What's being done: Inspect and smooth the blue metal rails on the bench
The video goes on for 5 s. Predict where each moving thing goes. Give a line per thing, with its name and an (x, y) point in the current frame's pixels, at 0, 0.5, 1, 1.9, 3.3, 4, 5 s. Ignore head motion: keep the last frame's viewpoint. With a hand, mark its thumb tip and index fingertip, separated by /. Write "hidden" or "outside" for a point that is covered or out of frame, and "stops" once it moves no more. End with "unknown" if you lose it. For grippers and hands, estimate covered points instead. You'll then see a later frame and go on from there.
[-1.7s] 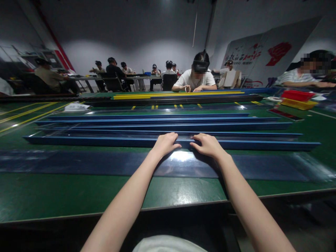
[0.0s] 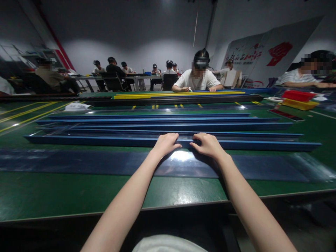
long blue metal rail: (179, 141) (179, 141) (185, 140) (185, 139) (188, 141) stops
right hand: (191, 143)/(192, 141) (192, 142)/(194, 143) (200, 141)/(202, 143) (195, 143)/(197, 142) (197, 141)/(201, 143) (197, 141)/(200, 143) (190, 142)/(194, 142)

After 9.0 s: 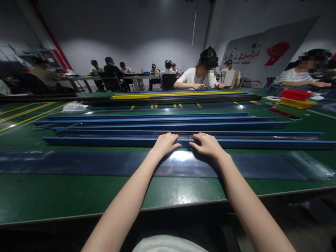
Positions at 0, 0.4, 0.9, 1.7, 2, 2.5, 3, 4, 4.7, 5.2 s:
left hand: (180, 145)/(177, 141) (180, 145)/(177, 141) (180, 145)/(178, 141) (180, 145)/(176, 142) (180, 145)/(176, 142) (181, 145)/(175, 142) (181, 145)/(176, 142) (178, 145)/(175, 143) (171, 144)/(168, 141) (171, 144)/(165, 141)
right hand: (190, 143)/(192, 141) (190, 143)/(190, 139) (191, 142)/(191, 138) (191, 142)/(193, 142) (191, 142)/(193, 142) (191, 142)/(193, 142) (191, 142)/(193, 142) (189, 141)/(192, 143) (179, 144)/(183, 143) (181, 143)/(179, 143)

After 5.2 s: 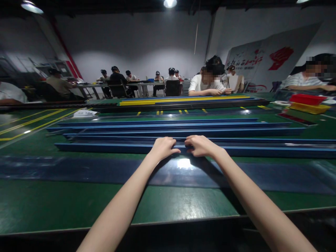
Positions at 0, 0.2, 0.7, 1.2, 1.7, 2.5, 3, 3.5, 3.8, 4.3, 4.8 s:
long blue metal rail: (199, 147) (199, 147) (202, 147) (207, 148) stops
right hand: (190, 151)/(188, 150) (190, 151)/(189, 150) (191, 150)/(190, 151) (202, 149)/(202, 151) (193, 150)/(197, 150) (192, 151)/(193, 149) (191, 151)/(192, 149) (191, 151)/(190, 148) (191, 152)/(189, 147) stops

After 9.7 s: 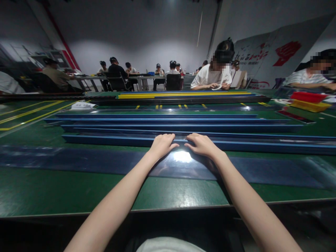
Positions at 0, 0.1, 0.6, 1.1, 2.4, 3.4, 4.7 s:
long blue metal rail: (204, 141) (204, 141) (204, 141) (204, 142) (211, 141) stops
right hand: (186, 145)/(186, 143) (186, 145)/(185, 142) (185, 145)/(184, 141) (185, 143)/(187, 143) (198, 142)/(201, 143) (186, 143)/(188, 142) (188, 142)/(191, 143)

